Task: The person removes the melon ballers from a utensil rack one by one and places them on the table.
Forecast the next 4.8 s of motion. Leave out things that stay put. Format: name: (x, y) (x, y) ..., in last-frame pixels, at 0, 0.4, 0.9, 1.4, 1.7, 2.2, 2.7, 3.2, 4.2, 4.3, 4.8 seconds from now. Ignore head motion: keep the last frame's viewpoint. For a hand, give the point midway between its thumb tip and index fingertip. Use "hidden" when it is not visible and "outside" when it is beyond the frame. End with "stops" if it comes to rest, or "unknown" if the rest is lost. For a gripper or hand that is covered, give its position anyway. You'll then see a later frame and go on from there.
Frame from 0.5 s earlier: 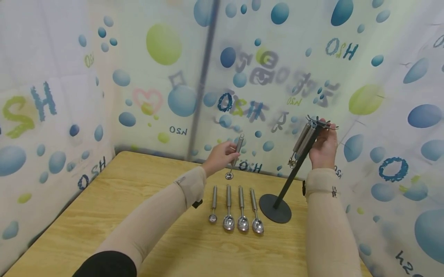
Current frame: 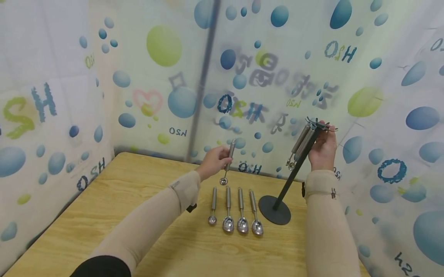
steel melon baller: (229, 162) (224, 164) (219, 167) (214, 174) (211, 177) (207, 183) (204, 187) (202, 191) (202, 201) (203, 201) (202, 205)
left hand: (229, 157) (224, 159) (219, 161) (213, 167) (211, 170) (207, 175) (204, 177) (203, 180) (200, 190) (200, 191) (199, 198)

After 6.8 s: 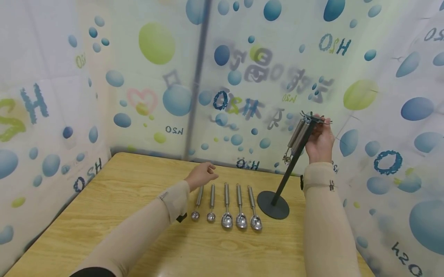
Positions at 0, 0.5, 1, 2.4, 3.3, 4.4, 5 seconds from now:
left hand: (213, 173) (234, 163) (258, 155) (292, 141) (301, 138) (297, 137) (294, 140)

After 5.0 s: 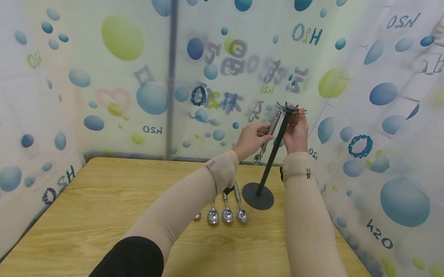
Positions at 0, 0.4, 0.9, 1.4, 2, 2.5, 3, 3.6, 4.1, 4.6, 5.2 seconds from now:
small steel melon baller: (267, 138) (264, 139) (259, 141) (249, 144) (240, 147) (234, 149) (227, 151) (220, 155) (212, 159) (205, 161) (197, 164)
left hand: (271, 132) (267, 134) (261, 135) (251, 139) (242, 143) (236, 145) (229, 147) (222, 151) (213, 154) (206, 156) (197, 155)

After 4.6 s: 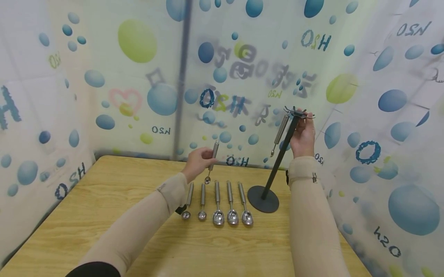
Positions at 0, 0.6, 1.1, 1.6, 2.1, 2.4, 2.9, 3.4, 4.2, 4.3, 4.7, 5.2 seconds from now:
small steel melon baller: (212, 162) (204, 165) (197, 168) (189, 174) (184, 180) (182, 188) (179, 196) stops
left hand: (214, 157) (204, 156) (197, 159) (189, 163) (184, 171) (182, 178) (179, 189) (178, 191) (177, 184) (178, 182) (188, 172) (205, 162)

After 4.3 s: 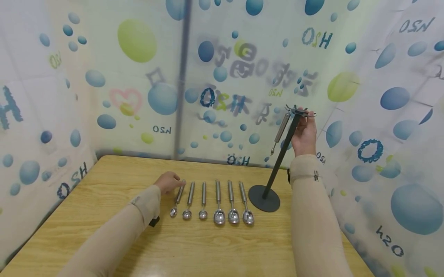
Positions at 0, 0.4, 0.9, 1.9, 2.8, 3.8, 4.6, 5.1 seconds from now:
smallest steel melon baller: (280, 134) (280, 134) (280, 134) (280, 134) (280, 134) (280, 135) (275, 134) (265, 136)
left hand: (178, 182) (188, 172) (205, 161) (242, 146) (260, 135) (280, 124) (279, 126) (270, 127)

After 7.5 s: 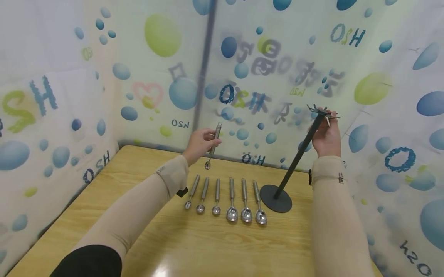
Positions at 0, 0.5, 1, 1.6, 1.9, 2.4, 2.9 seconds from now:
smallest steel melon baller: (214, 146) (210, 146) (206, 147) (204, 149) (203, 150) (199, 154) (191, 159)
left hand: (217, 137) (213, 137) (208, 139) (207, 141) (206, 143) (202, 147) (194, 151)

